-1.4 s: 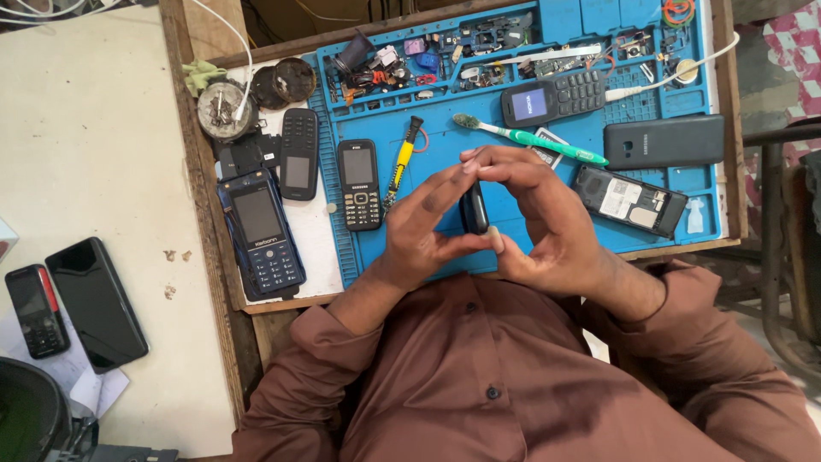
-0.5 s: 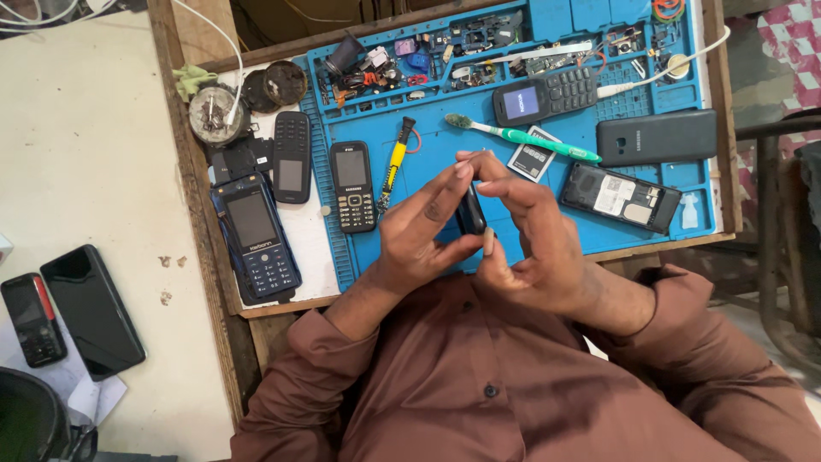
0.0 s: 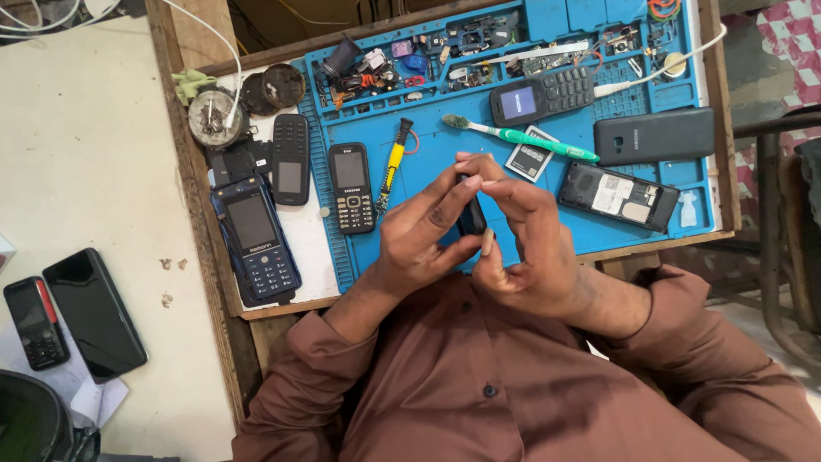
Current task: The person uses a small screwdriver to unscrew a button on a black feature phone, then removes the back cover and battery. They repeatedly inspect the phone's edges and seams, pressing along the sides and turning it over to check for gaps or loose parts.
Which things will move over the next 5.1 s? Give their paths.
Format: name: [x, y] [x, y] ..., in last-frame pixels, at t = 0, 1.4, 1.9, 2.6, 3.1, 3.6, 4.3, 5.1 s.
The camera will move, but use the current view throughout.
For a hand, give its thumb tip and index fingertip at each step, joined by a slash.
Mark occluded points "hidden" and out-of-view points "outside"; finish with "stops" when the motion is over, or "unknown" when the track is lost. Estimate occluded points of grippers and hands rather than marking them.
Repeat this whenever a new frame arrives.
black feature phone with white keys: [470, 209] [433, 188] [412, 181] [416, 188] [412, 188] [410, 196] [433, 163] [431, 163]
left hand: [489, 241]/[470, 180] [407, 180]/[407, 121] [382, 160]/[386, 113] [406, 168]/[394, 112] [384, 154]/[391, 108] [368, 148]/[400, 134] [433, 188]/[398, 101] [430, 178]/[410, 102]
right hand: [486, 230]/[490, 181] [483, 191]/[481, 150] [451, 238]/[427, 192] [451, 243]/[423, 191] [446, 251]/[425, 190] [450, 255]/[434, 220] [463, 228]/[447, 181] [463, 227]/[451, 198]

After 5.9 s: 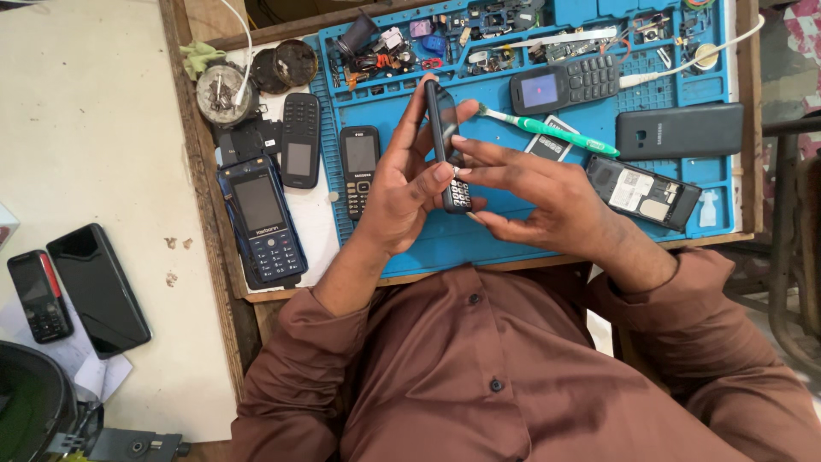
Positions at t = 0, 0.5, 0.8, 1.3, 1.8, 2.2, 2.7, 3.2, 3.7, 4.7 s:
left hand: [449, 166]/[425, 80] [462, 185]/[426, 80] [463, 182]/[419, 75] [467, 187]/[406, 85] [469, 187]/[406, 80] [470, 185]/[406, 80] [471, 180]/[402, 79] [472, 178]/[401, 83] [468, 191]/[407, 78] [477, 204]/[409, 76]
right hand: [482, 221]/[465, 174] [487, 222]/[469, 170] [482, 224]/[465, 170] [485, 225]/[461, 172] [485, 219]/[464, 171] [480, 218]/[474, 140] [482, 216]/[473, 145] [485, 210]/[465, 161] [489, 205]/[476, 142] [483, 219]/[470, 146]

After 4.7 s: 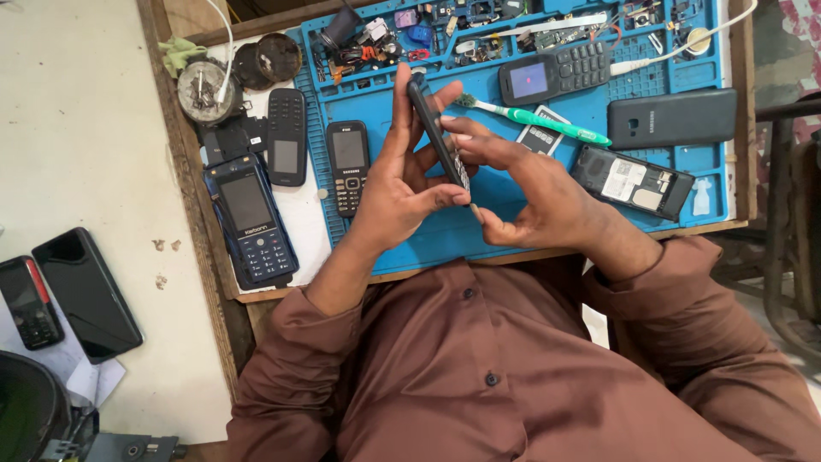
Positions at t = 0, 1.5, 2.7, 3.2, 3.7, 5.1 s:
left hand: [468, 197]/[396, 69] [468, 208]/[411, 70] [452, 200]/[407, 64] [450, 197]/[402, 69] [453, 195]/[401, 72] [451, 177]/[404, 69]

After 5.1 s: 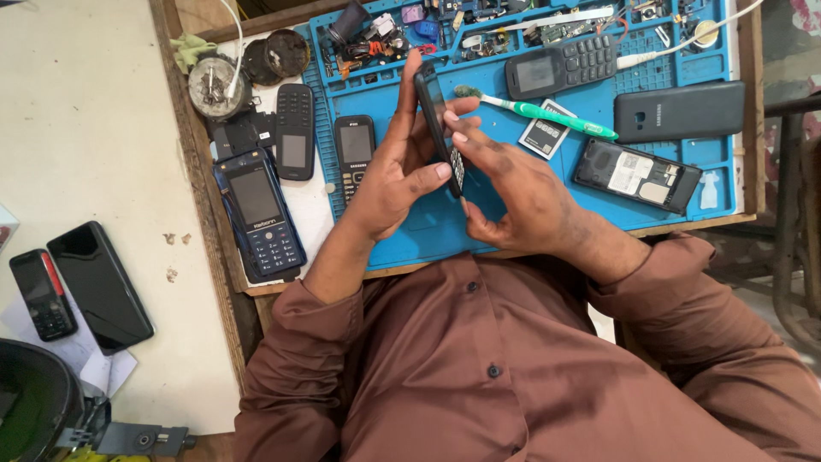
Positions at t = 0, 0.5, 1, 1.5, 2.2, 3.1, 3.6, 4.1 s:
black feature phone with white keys: [440, 131] [439, 130] [439, 129] [439, 127] [440, 124] [417, 121] [417, 141] [446, 137]
left hand: [453, 172]/[406, 65] [463, 187]/[408, 64] [473, 196]/[405, 62] [471, 188]/[401, 67] [466, 186]/[400, 63] [434, 167]/[384, 59] [410, 191]/[409, 85] [462, 184]/[426, 77]
right hand: [469, 206]/[461, 135] [468, 207]/[463, 129] [469, 205]/[459, 131] [472, 200]/[463, 133] [471, 194]/[475, 120] [644, 104]/[634, 83] [650, 114]/[657, 114] [579, 154]/[581, 149]

